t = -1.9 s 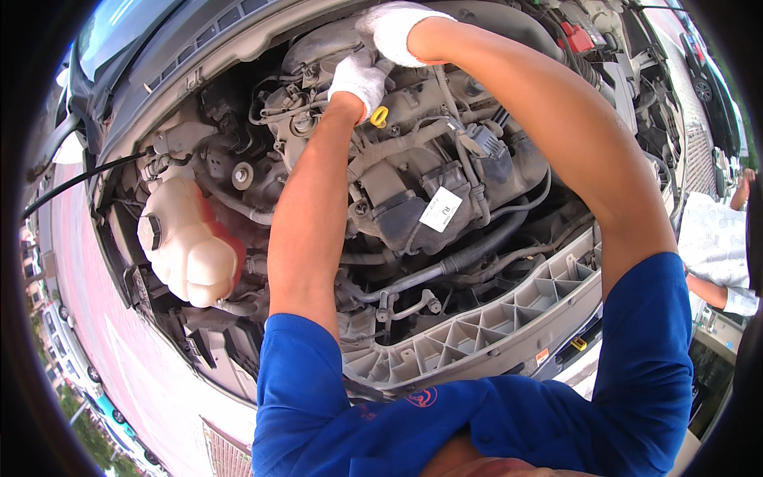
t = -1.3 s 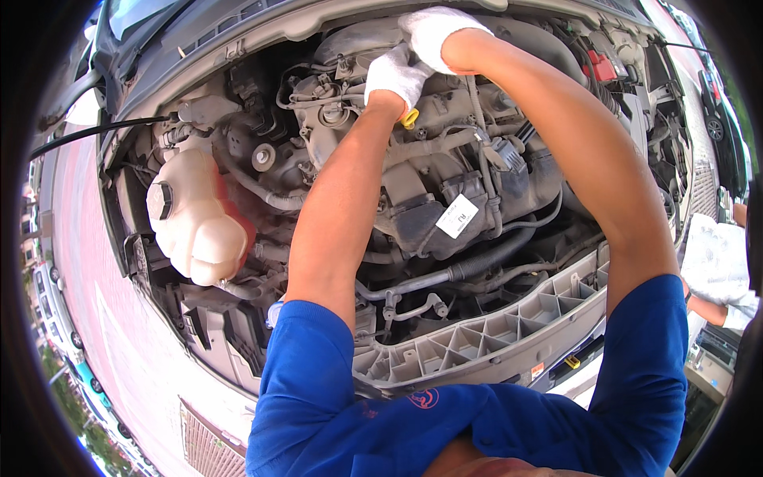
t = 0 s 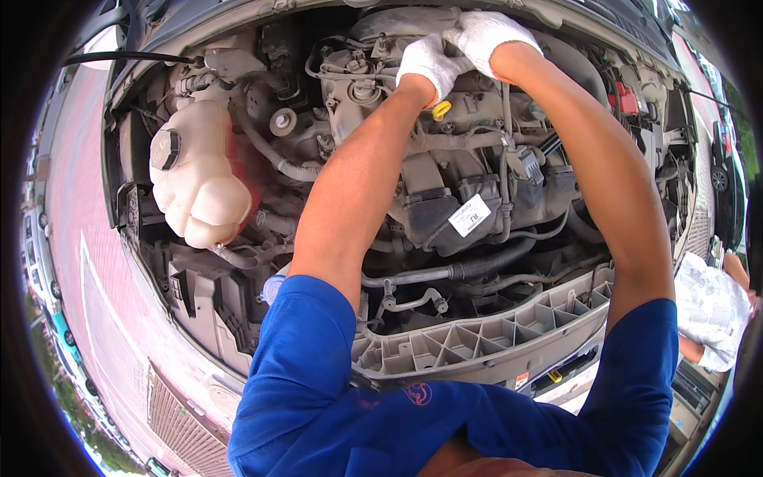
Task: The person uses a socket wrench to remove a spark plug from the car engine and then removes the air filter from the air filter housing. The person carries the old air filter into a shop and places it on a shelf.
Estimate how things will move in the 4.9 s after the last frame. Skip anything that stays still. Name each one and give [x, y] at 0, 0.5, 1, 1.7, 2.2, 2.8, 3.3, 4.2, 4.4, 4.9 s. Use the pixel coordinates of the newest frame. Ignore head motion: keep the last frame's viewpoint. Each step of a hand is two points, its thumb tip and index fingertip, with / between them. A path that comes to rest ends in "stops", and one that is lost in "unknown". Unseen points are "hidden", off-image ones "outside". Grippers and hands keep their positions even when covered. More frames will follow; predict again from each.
flexible pickup tool with red and black handle: hidden hidden hidden hidden hidden hidden hidden [536, 433] [536, 433] [513, 380]
chrome socket extension bar: hidden hidden hidden hidden hidden hidden hidden [467, 459] [399, 450] [365, 386]
left hand: [469, 60]/[454, 45] [470, 66]/[459, 55] [459, 62]/[455, 57] [458, 83]/[442, 73] [447, 82]/[442, 75] [453, 77]/[444, 66] [498, 69]/[487, 53] outside/[487, 426] [409, 432]/[420, 426] [408, 383]/[396, 367]
right hand: [461, 34]/[465, 35] [456, 38]/[460, 35] [471, 46]/[465, 42] [484, 51]/[475, 47] [485, 59]/[479, 54] [471, 47]/[469, 42] [546, 48]/[545, 35] [480, 461]/[487, 453] [513, 421]/[513, 409] [562, 337]/[567, 329]

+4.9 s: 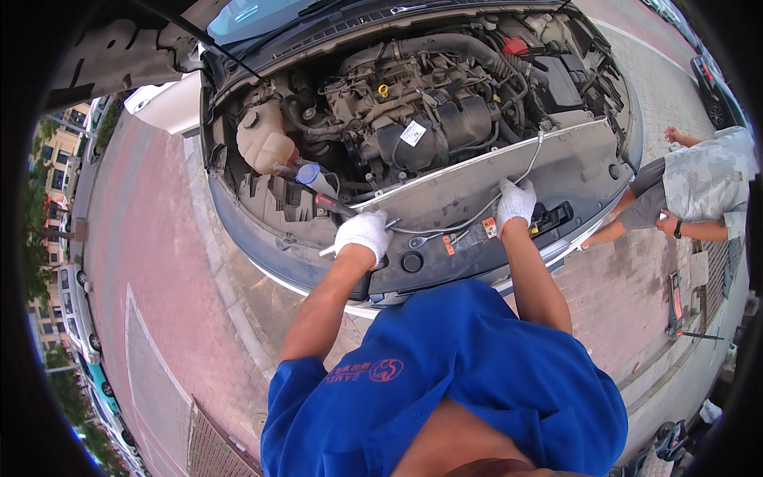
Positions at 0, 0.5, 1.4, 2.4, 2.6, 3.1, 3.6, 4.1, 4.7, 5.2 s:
spark plug: hidden hidden hidden [372, 37] [383, 25] [445, 84] [294, 108] [344, 165] [383, 160] [396, 152]
flexible pickup tool with red and black handle: [475, 218] [449, 128] [436, 132] [481, 59] [549, 73] [619, 257] [611, 298] [549, 232] [529, 226] [547, 213]
chrome socket extension bar: [358, 238] [400, 199] [395, 139] [432, 167] [400, 146] [413, 178] [301, 208] [319, 238] [347, 221] [357, 199]
chrome spark plug socket: hidden hidden hidden [446, 198] [435, 170] [486, 219] [390, 235] [379, 274] [398, 259] [404, 238]
left hand: [388, 231]/[380, 223] [414, 204]/[402, 210] [409, 112]/[415, 126] [446, 133]/[456, 138] [394, 97]/[408, 96] [392, 97]/[428, 102] [291, 120]/[294, 91] [337, 188]/[344, 139] [373, 177]/[389, 140] [382, 165]/[398, 120]
right hand: [504, 179]/[506, 175] [434, 61]/[438, 70] [405, 81]/[408, 83] [427, 5]/[434, 14] [515, 9]/[507, 22] [626, 206]/[588, 180] [665, 196]/[651, 167] [591, 164]/[582, 148] [555, 171]/[557, 175] [560, 175]/[568, 179]

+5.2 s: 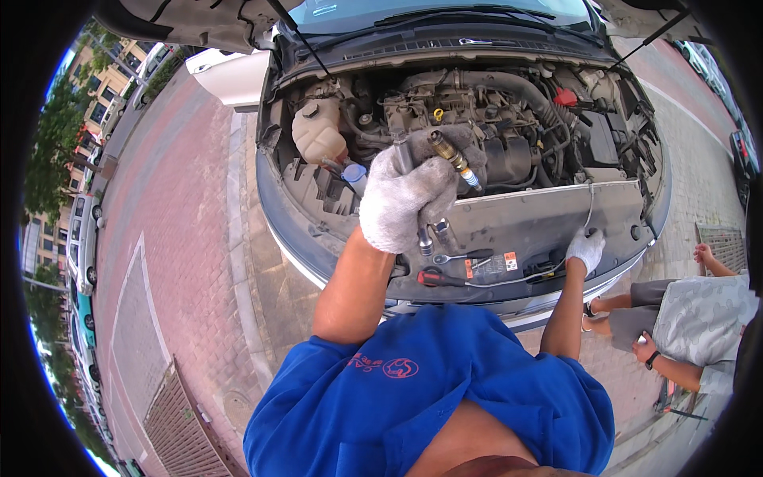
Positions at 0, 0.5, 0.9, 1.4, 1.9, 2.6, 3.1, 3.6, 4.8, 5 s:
spark plug: [454, 160] [476, 197] [483, 229] [504, 248] [516, 256] [559, 253] [612, 247] [577, 215] [606, 219] [600, 205]
chrome socket extension bar: [412, 191] [433, 219] [440, 250] [461, 273] [474, 281] [515, 283] [572, 287] [544, 263] [570, 272] [564, 250]
chrome spark plug socket: [444, 234] [458, 264] [461, 301] [478, 321] [491, 329] [523, 331] [577, 327] [585, 264] [640, 217] [624, 305]
left hand: [442, 166]/[460, 135] [460, 201]/[485, 172] [464, 236]/[502, 206] [491, 256]/[518, 227] [506, 266]/[528, 235] [559, 269]/[565, 247] [618, 251]/[610, 227] [582, 212]/[571, 190] [614, 240]/[592, 210] [600, 222]/[592, 194]
right hand: [585, 227]/[591, 232] [517, 225]/[493, 226] [502, 262]/[478, 273] [504, 281]/[488, 277] [513, 291]/[504, 292] [561, 282]/[534, 278] [576, 279]/[563, 265] [581, 295]/[575, 263] [637, 238]/[646, 221] [617, 309]/[645, 277]

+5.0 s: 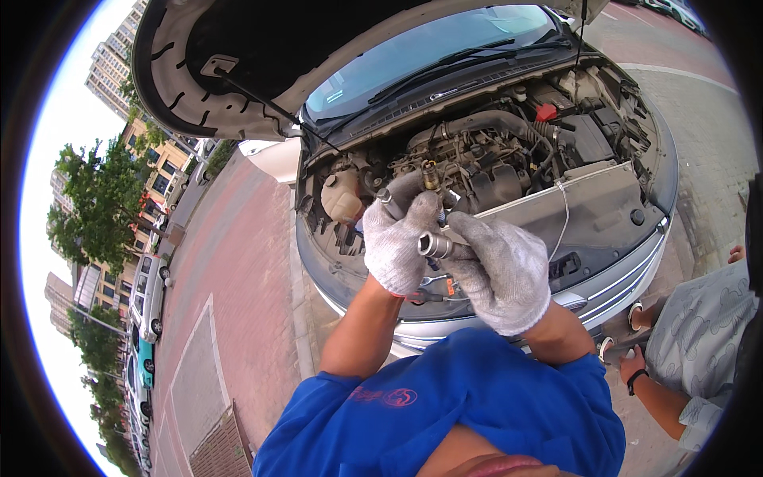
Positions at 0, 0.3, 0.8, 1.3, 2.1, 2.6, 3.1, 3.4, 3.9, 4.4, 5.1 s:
spark plug: [432, 182] [424, 184] hidden hidden hidden hidden [420, 193] stops
chrome socket extension bar: [403, 223] [386, 211] [389, 208] [389, 208] [389, 205] [384, 207] [406, 239] stops
chrome spark plug socket: [447, 248] [381, 248] [381, 237] [383, 235] [384, 232] [402, 228] [437, 152] stops
left hand: [427, 194]/[430, 178] [417, 199]/[422, 183] [414, 197]/[423, 193] [415, 198]/[423, 197] [412, 192]/[425, 186] [414, 195]/[419, 180] [414, 197]/[417, 179] [413, 200]/[419, 180] [414, 201]/[416, 180] [416, 204]/[422, 183] [414, 199]/[418, 177]
right hand: [453, 257]/[457, 217] [428, 267]/[415, 227] [422, 259]/[411, 225] [421, 259]/[414, 227] [419, 255]/[410, 216] [429, 245]/[431, 210] [451, 165]/[455, 143] stops

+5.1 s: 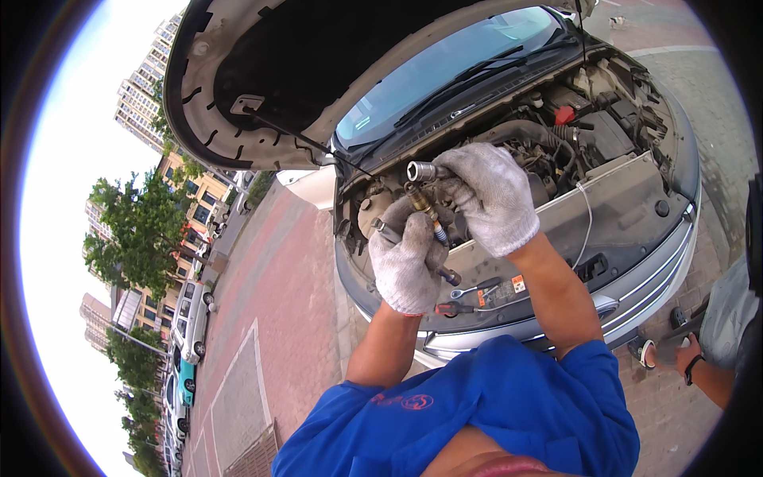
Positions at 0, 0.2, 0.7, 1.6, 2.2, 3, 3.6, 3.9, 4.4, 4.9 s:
spark plug: [427, 211] [427, 215] [413, 214] [535, 216] [568, 208] [535, 219] [488, 251] [473, 263] [451, 283] [436, 275]
chrome socket extension bar: [416, 252] [416, 256] [411, 258] [487, 255] [516, 246] [482, 233] [445, 259] [437, 277] [432, 306] [439, 293]
chrome spark plug socket: [432, 172] [438, 169] [487, 195] [556, 278] [572, 269] [549, 272] [557, 253] [543, 263] [472, 292] [447, 276]
left hand: [417, 214]/[424, 194] [419, 219]/[427, 199] [402, 216]/[418, 205] [513, 234]/[511, 217] [545, 231]/[540, 213] [519, 232]/[513, 215] [475, 254]/[472, 247] [460, 267]/[460, 246] [437, 281]/[448, 271] [428, 269]/[435, 264]
right hand: [449, 185]/[446, 162] [450, 182]/[451, 160] [477, 214]/[477, 206] [535, 256]/[548, 228] [551, 251]/[568, 219] [530, 254]/[543, 227] [520, 253]/[519, 253] [507, 266]/[507, 259] [458, 301]/[461, 305] [441, 285]/[453, 283]

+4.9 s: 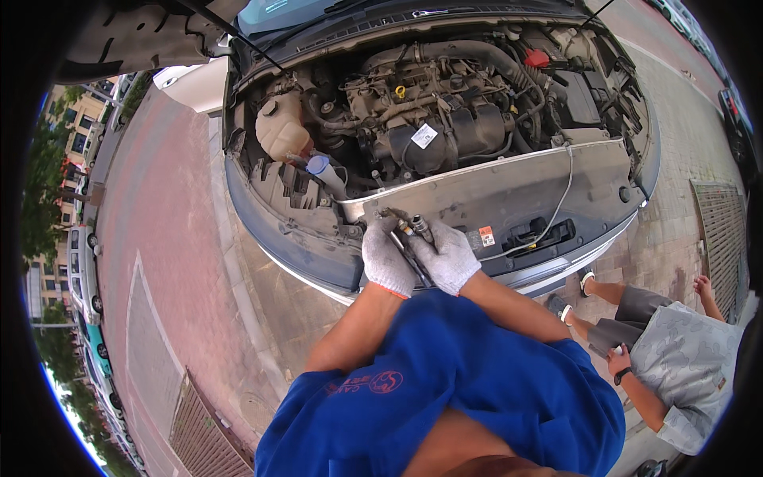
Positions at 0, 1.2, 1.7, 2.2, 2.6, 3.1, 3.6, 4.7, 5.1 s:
spark plug: [402, 224] [391, 18] [391, 18] [391, 18] hidden hidden hidden hidden hidden
chrome socket extension bar: [407, 250] [364, 25] [365, 24] [365, 24] hidden hidden hidden hidden hidden
chrome spark plug socket: [423, 230] [395, 13] [387, 13] [429, 10] [429, 10] hidden hidden hidden hidden
white knit work gloves: hidden hidden hidden hidden [274, 249] [426, 292] [529, 274] [345, 232] [330, 194]
left hand: [392, 216]/[401, 210] [360, 27]/[363, 25] [353, 24]/[351, 21] [326, 146]/[335, 150] [267, 229]/[273, 225] [438, 304]/[443, 279] [472, 355]/[486, 343] [318, 342]/[321, 335] [368, 363]/[365, 363]
right hand: [413, 240]/[422, 235] [396, 17]/[397, 12] [387, 13]/[398, 9] [340, 168]/[337, 164] [359, 310]/[363, 287] [452, 268]/[444, 275] [586, 210]/[563, 209] [367, 216]/[370, 201] [341, 235]/[345, 215]

